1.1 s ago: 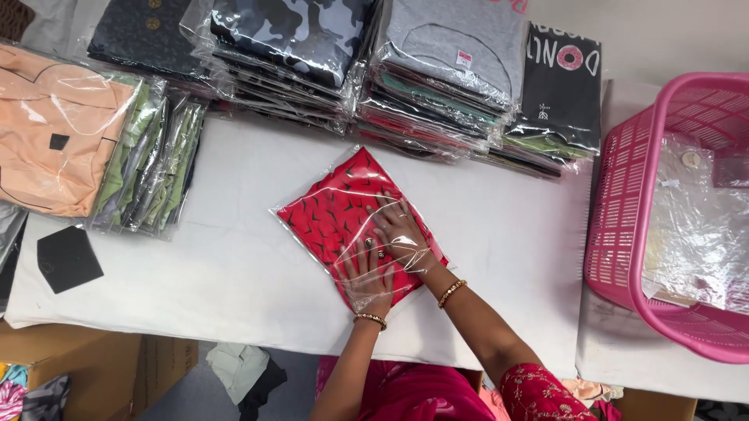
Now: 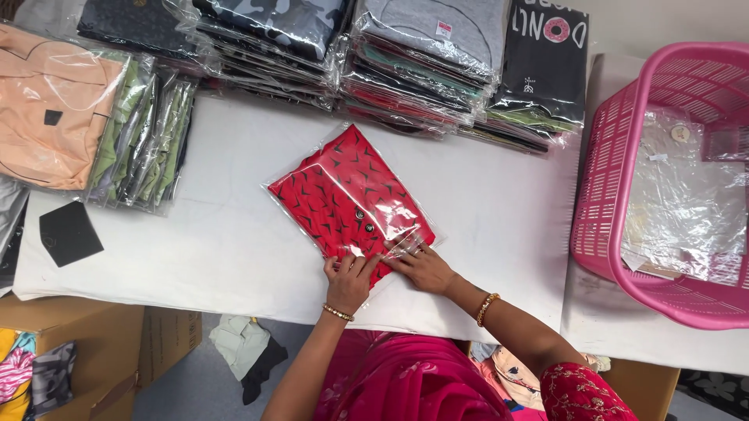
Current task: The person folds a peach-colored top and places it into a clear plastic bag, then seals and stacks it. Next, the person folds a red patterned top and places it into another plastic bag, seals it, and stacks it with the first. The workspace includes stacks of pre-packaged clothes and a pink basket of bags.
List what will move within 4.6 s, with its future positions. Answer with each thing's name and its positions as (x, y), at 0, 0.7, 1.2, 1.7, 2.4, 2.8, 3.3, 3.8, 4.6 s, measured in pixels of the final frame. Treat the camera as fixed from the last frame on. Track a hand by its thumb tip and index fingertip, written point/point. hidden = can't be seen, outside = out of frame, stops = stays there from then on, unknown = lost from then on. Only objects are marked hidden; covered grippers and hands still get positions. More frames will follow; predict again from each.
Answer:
red patterned top in clear plastic bag: (350, 208) (348, 193) (348, 196) (347, 198) (346, 196) (345, 197) (343, 197) (342, 195) (353, 208)
left hand: (367, 268)/(377, 252) (367, 279)/(377, 263) (370, 292)/(366, 278) (362, 274)/(332, 262) (345, 285)/(341, 281) (332, 280)/(332, 277) (330, 276)/(337, 274) (339, 264)/(331, 271) (350, 270)/(324, 257)
right hand: (404, 269)/(385, 255) (395, 257)/(378, 240) (432, 227)/(436, 210) (426, 217)/(423, 208) (435, 223)/(435, 220) (434, 224)/(434, 223) (433, 218)/(428, 220) (424, 211)/(424, 212) (413, 228)/(414, 213)

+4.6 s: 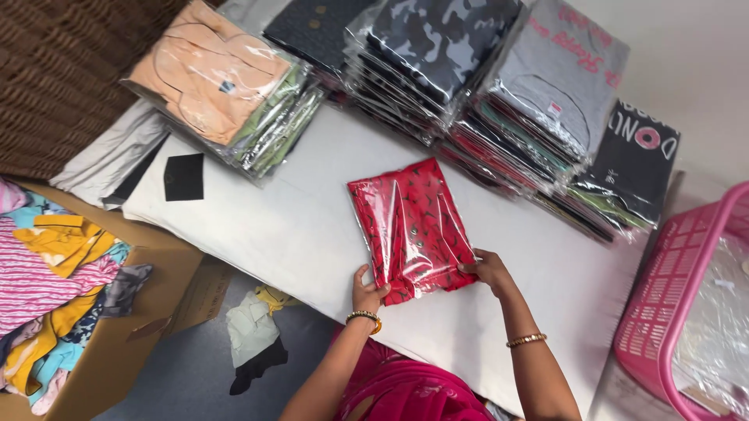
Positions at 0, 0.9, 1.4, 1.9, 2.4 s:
red patterned top in clear plastic bag: (411, 230) (110, 3) (201, 74) (184, 64) (191, 60)
left hand: (388, 286)/(366, 266) (187, 148)/(123, 125) (221, 144)/(181, 131) (240, 107)/(211, 70) (173, 135)/(144, 116)
right hand: (459, 267)/(463, 254) (269, 34)/(261, 5) (281, 68)/(286, 49) (274, 55)/(281, 32) (350, 170)/(351, 143)

